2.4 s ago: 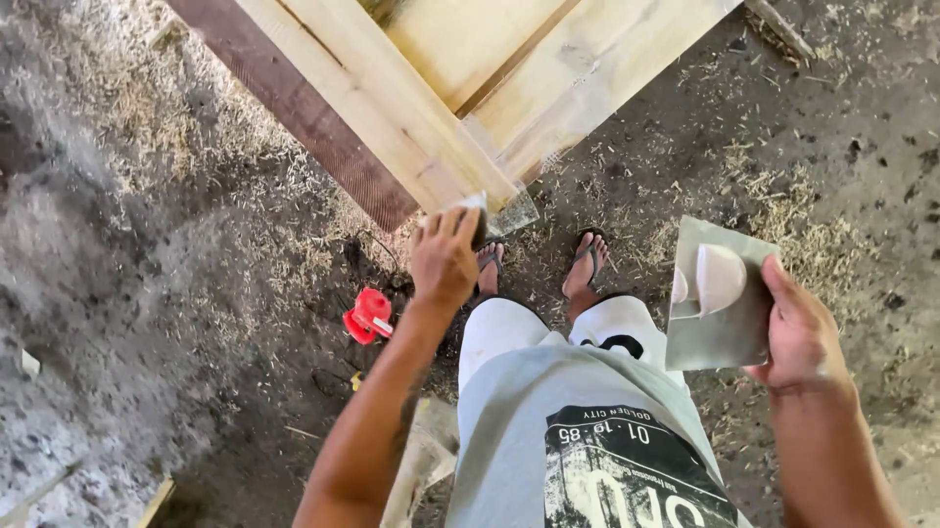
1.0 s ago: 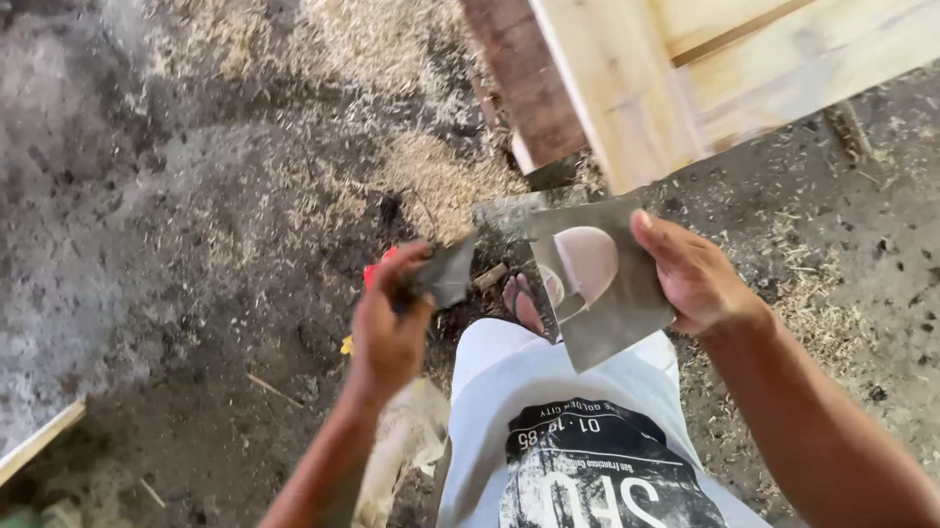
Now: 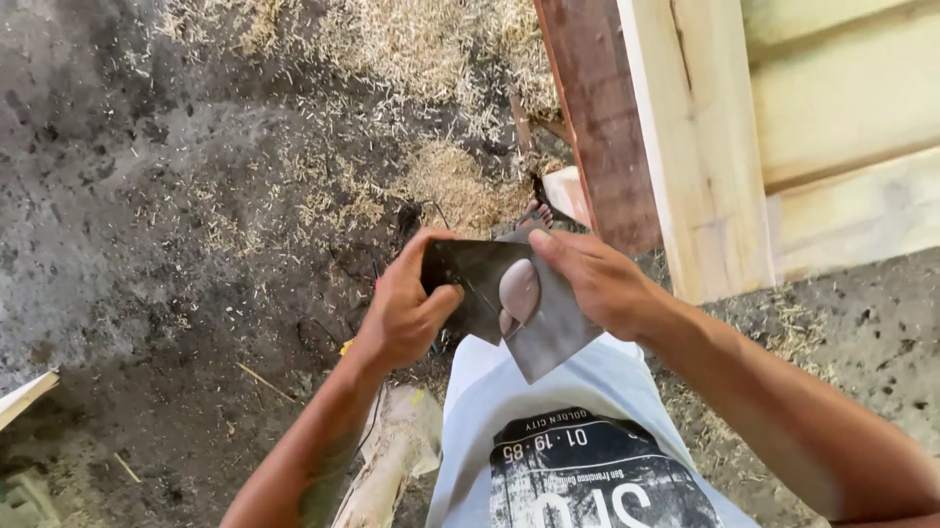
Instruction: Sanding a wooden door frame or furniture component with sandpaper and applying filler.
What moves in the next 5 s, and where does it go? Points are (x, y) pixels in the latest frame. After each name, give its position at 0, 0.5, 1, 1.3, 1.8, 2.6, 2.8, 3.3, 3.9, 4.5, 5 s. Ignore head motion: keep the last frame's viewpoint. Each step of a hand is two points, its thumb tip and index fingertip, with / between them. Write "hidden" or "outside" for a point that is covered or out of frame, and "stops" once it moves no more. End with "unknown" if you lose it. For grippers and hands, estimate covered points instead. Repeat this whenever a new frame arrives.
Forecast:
small metal putty scraper: (473, 285) (517, 193) (649, 23) outside outside (665, 106) (669, 130) (689, 66) (635, 72) (613, 54) (622, 165)
large metal filler plate: (546, 305) (541, 128) (621, 69) (624, 34) (674, 15) (631, 222) (627, 229) (606, 316) (542, 335) (544, 326) (566, 263)
left hand: (451, 286)/(456, 246) (489, 190)/(509, 146) (606, 94)/(646, 42) (536, 9)/outside outside (580, 124)/(639, 174) (592, 157)/(636, 195) (682, 54)/(695, 89) (609, 93)/(640, 105) (577, 76)/(623, 84) (567, 162)/(604, 202)
right hand: (538, 233)/(507, 262) (568, 81)/(544, 114) (669, 29)/(593, 55) outside (755, 24)/outside (700, 233)/(677, 208) (696, 239)/(680, 209) (649, 335)/(643, 306) (576, 353)/(570, 329) (578, 341)/(572, 316) (620, 267)/(605, 243)

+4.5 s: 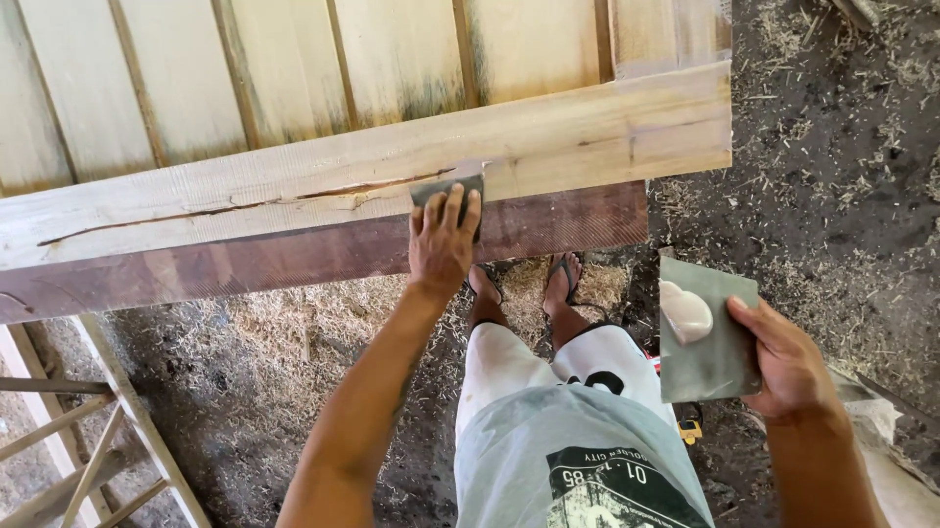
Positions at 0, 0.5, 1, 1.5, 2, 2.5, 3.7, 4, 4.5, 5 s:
small metal putty scraper: (446, 199) (539, 324) (487, 304) (443, 180) (434, 212) (414, 224) (401, 190) (413, 185) (404, 209) (475, 326)
large metal filler plate: (708, 329) (634, 323) (636, 325) (666, 351) (653, 364) (637, 352) (624, 311) (633, 330) (629, 333) (583, 322)
left hand: (460, 230)/(472, 192) (526, 378)/(571, 360) (483, 331)/(516, 321) (429, 185)/(449, 167) (448, 238)/(456, 202) (423, 245)/(434, 215) (387, 201)/(414, 184) (398, 192)/(417, 175) (420, 237)/(426, 202) (466, 374)/(501, 351)
right hand: (740, 301)/(705, 285) (653, 274)/(622, 266) (653, 284)/(623, 277) (682, 307)/(656, 302) (667, 323)/(641, 317) (653, 307)/(628, 306) (633, 269)/(613, 265) (646, 289)/(628, 284) (639, 290)/(623, 286) (584, 277)/(562, 276)

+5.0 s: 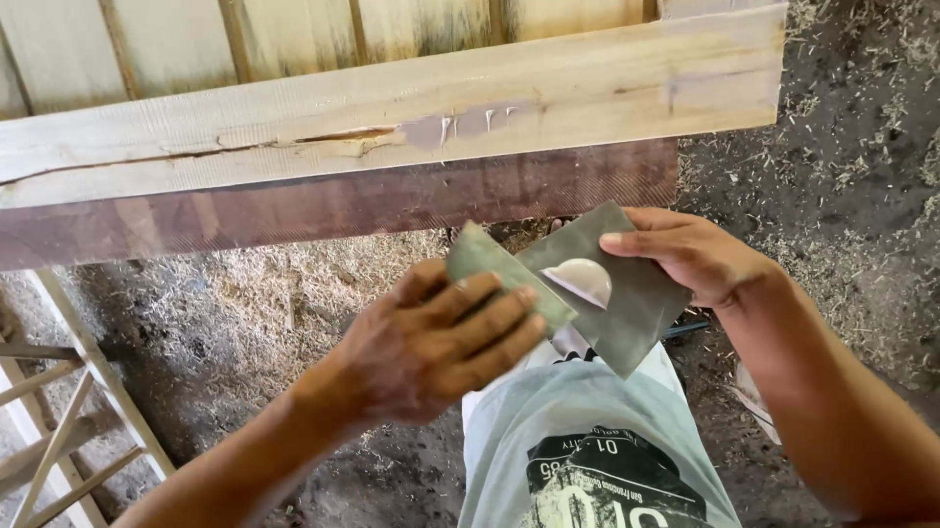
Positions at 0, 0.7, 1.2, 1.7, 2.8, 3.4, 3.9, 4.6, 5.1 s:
small metal putty scraper: (502, 285) (378, 143) (378, 158) (376, 221) (360, 142) (359, 155) (394, 246) (392, 271) (356, 149)
large metal filler plate: (607, 286) (623, 283) (629, 306) (609, 286) (618, 263) (613, 288) (583, 285) (564, 286) (528, 316)
left hand: (491, 336)/(532, 311) (362, 152)/(391, 136) (399, 186)/(406, 147) (371, 244)/(395, 216) (332, 153)/(369, 133) (377, 191)/(387, 148) (380, 271)/(411, 248) (378, 270)/(409, 261) (343, 159)/(358, 141)
right hand: (612, 237)/(585, 238) (635, 235)/(612, 231) (639, 254)/(616, 253) (620, 232)/(593, 235) (631, 219)/(609, 217) (624, 246)/(607, 245) (598, 234)/(571, 234) (573, 245)/(554, 240) (546, 276)/(530, 269)

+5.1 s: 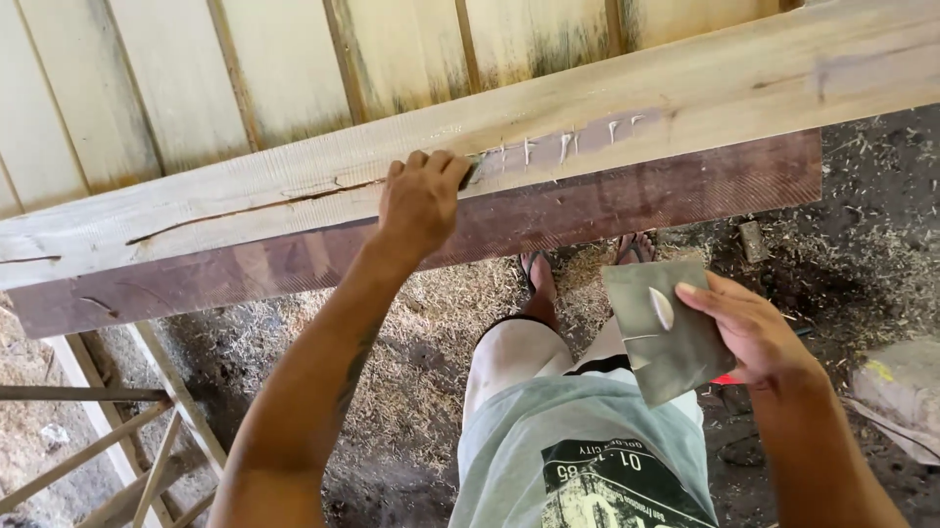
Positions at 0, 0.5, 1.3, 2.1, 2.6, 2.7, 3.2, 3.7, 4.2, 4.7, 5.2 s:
small metal putty scraper: (463, 172) (447, 194) (492, 322) (444, 176) (424, 210) (420, 230) (475, 296) (488, 285) (437, 285) (428, 178) (396, 262)
large metal filler plate: (667, 329) (639, 333) (557, 330) (625, 306) (612, 309) (599, 308) (541, 298) (556, 318) (601, 244) (615, 282) (577, 267)
left hand: (452, 183)/(464, 164) (461, 230)/(468, 190) (496, 366)/(517, 342) (440, 188)/(446, 171) (440, 246)/(446, 210) (429, 254)/(440, 221) (495, 335)/(494, 311) (482, 329)/(516, 312) (430, 296)/(467, 293) (441, 205)/(447, 172) (393, 329)/(419, 267)
right hand: (688, 284)/(660, 278) (656, 290)/(630, 285) (563, 289)/(543, 281) (648, 271)/(633, 259) (633, 275)/(618, 269) (620, 271)/(604, 265) (559, 255)/(538, 244) (556, 267)/(535, 269) (634, 206)/(614, 204) (650, 249)/(634, 245) (606, 234)/(587, 242)

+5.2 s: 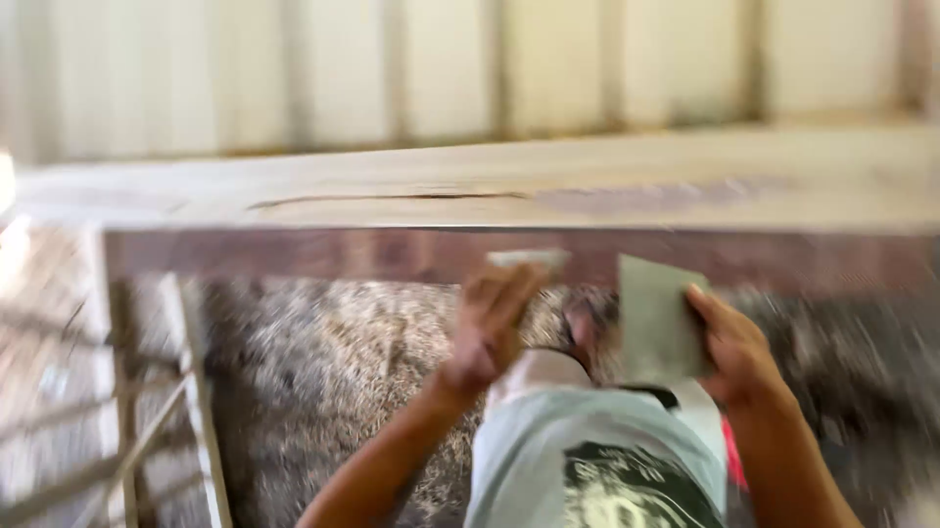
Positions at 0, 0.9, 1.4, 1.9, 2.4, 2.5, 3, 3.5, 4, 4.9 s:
small metal putty scraper: (526, 268) (506, 496) outside outside outside outside outside outside outside outside
large metal filler plate: (661, 320) (465, 340) (469, 428) outside outside outside outside outside outside (480, 517)
left hand: (512, 327)/(540, 278) (562, 467)/(546, 511) outside outside outside outside outside outside outside outside
right hand: (698, 295)/(674, 298) (418, 455)/(417, 461) outside outside/(414, 526) outside outside outside outside outside (450, 487)/(451, 487)

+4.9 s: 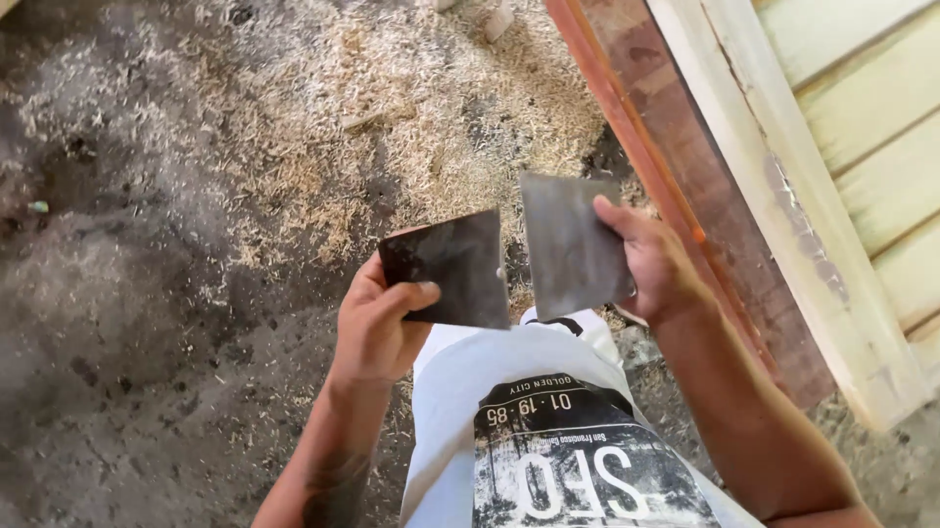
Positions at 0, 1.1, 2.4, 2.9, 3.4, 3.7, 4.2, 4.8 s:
small metal putty scraper: (448, 270) (771, 288) (708, 119) (651, 112) (820, 234) (844, 321) (808, 294) (747, 182)
large metal filler plate: (576, 243) (788, 311) (751, 334) (738, 350) (710, 415) (675, 466) (655, 440) (629, 362)
left hand: (430, 288)/(437, 242) (747, 304)/(800, 296) (696, 125)/(712, 125) (642, 132)/(659, 134) (817, 224)/(818, 239) (849, 303)/(841, 319) (820, 276)/(804, 285) (756, 162)/(745, 176)
right hand: (606, 198)/(569, 206) (823, 287)/(790, 272) (780, 350)/(770, 342) (760, 366)/(756, 360) (735, 440)/(727, 428) (694, 492)/(691, 482) (670, 467)/(668, 456) (645, 386)/(643, 380)

